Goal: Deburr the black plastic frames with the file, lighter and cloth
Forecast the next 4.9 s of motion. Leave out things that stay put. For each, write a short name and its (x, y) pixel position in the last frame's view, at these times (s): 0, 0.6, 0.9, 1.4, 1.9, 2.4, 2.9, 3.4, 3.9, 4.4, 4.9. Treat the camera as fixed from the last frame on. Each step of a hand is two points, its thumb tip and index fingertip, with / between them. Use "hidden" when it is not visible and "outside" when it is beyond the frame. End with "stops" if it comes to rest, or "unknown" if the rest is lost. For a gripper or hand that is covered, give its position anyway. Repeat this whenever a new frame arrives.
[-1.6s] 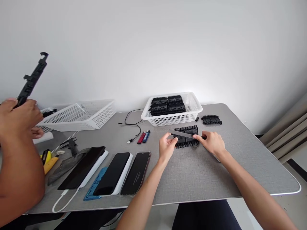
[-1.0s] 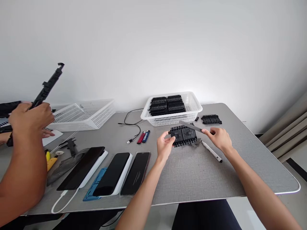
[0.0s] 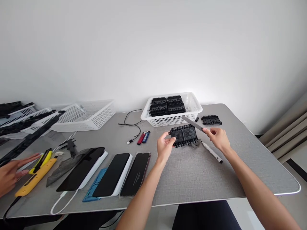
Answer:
black plastic frame: (184, 135) (185, 135) (186, 134) (185, 140) (183, 142) (181, 139) (180, 139) (179, 138) (180, 139) (179, 139) (177, 138)
metal file with black and yellow handle: (202, 129) (202, 130) (205, 129) (200, 130) (198, 133) (194, 133) (190, 137) (193, 135) (192, 136) (194, 133) (198, 130)
left hand: (176, 137)/(174, 134) (180, 140)/(173, 132) (177, 134)/(176, 131) (179, 136)/(174, 141) (178, 135)/(179, 137) (180, 137)/(178, 133) (178, 137)/(177, 133) (177, 137)/(176, 135) (178, 137)/(176, 135) (177, 137)/(175, 134) (174, 136)/(171, 133)
right hand: (204, 129)/(214, 138) (197, 135)/(198, 137) (198, 134)/(200, 135) (195, 140)/(200, 140) (193, 139)/(195, 142) (196, 134)/(198, 145) (193, 138)/(197, 148) (196, 136)/(200, 142) (194, 137)/(195, 145) (197, 135)/(200, 141) (200, 132)/(203, 142)

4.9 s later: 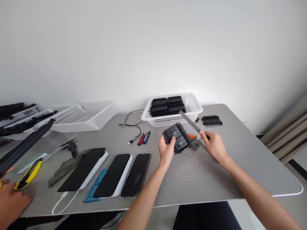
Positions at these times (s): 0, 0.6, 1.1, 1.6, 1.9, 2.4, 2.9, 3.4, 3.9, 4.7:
black plastic frame: (177, 138) (186, 139) (184, 138) (183, 139) (182, 137) (182, 138) (181, 137) stops
metal file with black and yellow handle: (199, 130) (202, 130) (193, 140) (192, 139) (195, 136) (193, 137) (194, 136) (201, 131) (198, 133) (202, 129)
left hand: (175, 136)/(172, 133) (182, 138)/(181, 136) (181, 139)/(178, 136) (180, 138)/(177, 136) (179, 138)/(176, 133) stops
right hand: (200, 132)/(203, 143) (197, 134)/(199, 139) (193, 139)/(196, 131) (194, 138)/(199, 126) (196, 136)/(201, 125) (196, 137)/(200, 125) (196, 136)/(201, 125) (201, 132)/(206, 123) (201, 132)/(204, 123) (203, 129)/(203, 128)

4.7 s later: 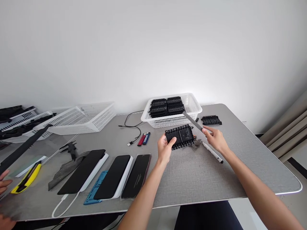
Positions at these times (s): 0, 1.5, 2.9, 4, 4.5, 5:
black plastic frame: (180, 137) (187, 141) (180, 142) (176, 138) (181, 147) (188, 134)
metal file with black and yellow handle: (202, 129) (205, 129) (191, 142) (196, 133) (195, 142) (209, 130)
left hand: (177, 138)/(174, 133) (182, 140)/(178, 134) (178, 137)/(173, 136) (173, 138)/(171, 136) (177, 141)/(177, 139) (177, 136)/(180, 133)
right hand: (203, 130)/(202, 128) (197, 135)/(199, 134) (191, 141)/(198, 152) (195, 136)/(194, 145) (189, 143)/(190, 148) (199, 133)/(202, 133)

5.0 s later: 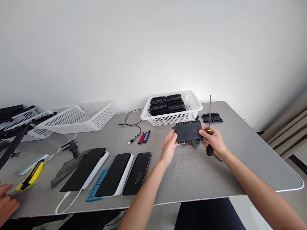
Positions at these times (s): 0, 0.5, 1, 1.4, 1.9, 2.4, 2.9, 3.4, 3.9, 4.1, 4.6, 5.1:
black plastic frame: (188, 132) (186, 132) (182, 129) (183, 128) (184, 129) (184, 129) (176, 131) (177, 132) (177, 132) (176, 132) (180, 129) (187, 129)
metal file with black and yellow handle: (210, 127) (207, 124) (199, 135) (197, 138) (199, 137) (200, 136) (204, 134) (205, 135) (208, 133) (208, 133) (200, 130) (199, 132)
left hand: (177, 133)/(180, 131) (179, 136)/(179, 130) (178, 136)/(175, 128) (180, 137)/(176, 127) (180, 138)/(177, 127) (180, 138)/(178, 128) (172, 133)/(171, 128) (172, 133)/(170, 129) (173, 134)/(171, 129) (173, 133)/(171, 129) (179, 135)/(175, 131) (190, 145)/(191, 136)
right hand: (200, 131)/(202, 131) (203, 128)/(203, 133) (199, 133)/(208, 144) (197, 137)/(208, 145) (198, 135)/(207, 144) (199, 135)/(208, 143) (202, 133)/(212, 141) (204, 133)/(213, 141) (205, 132)/(215, 140) (206, 133)/(216, 140) (195, 134)/(196, 138) (193, 137)/(195, 141)

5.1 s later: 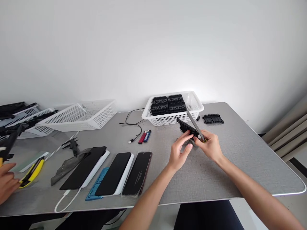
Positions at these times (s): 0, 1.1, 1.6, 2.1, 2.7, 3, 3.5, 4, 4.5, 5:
black plastic frame: (188, 130) (183, 142) (181, 141) (181, 143) (183, 141) (185, 139) (183, 134) (184, 137) stops
metal file with black and yellow handle: (200, 133) (203, 140) (206, 140) (204, 140) (204, 132) (208, 135) (208, 135) (206, 138) stops
left hand: (192, 145)/(193, 137) (176, 142)/(177, 142) (175, 142)/(173, 142) (175, 142)/(173, 143) (174, 143)/(174, 143) (177, 141)/(176, 139) (183, 137)/(177, 129) (182, 139)/(175, 140) stops
right hand: (195, 138)/(196, 141) (199, 140)/(207, 145) (202, 139)/(210, 145) (200, 140)/(208, 145) (201, 133)/(209, 142) (198, 137)/(199, 141) (197, 138)/(196, 137) (202, 136)/(211, 144) stops

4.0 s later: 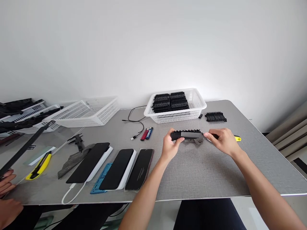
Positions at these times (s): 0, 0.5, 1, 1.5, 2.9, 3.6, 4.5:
black plastic frame: (186, 135) (185, 136) (186, 136) (188, 138) (183, 132) (182, 131) (179, 131)
metal file with black and yellow handle: (208, 136) (211, 136) (208, 137) (212, 131) (207, 135) (212, 134) (205, 130)
left hand: (184, 137)/(177, 137) (183, 137)/(176, 139) (184, 138)/(177, 139) (180, 139)/(181, 146) (174, 130)/(178, 132) (175, 131)/(176, 128) (172, 131)/(171, 125)
right hand: (204, 134)/(214, 142) (205, 135)/(215, 142) (204, 136)/(215, 143) (209, 127)/(208, 137) (196, 136)/(194, 135) (205, 126)/(202, 128) (195, 129)/(193, 129)

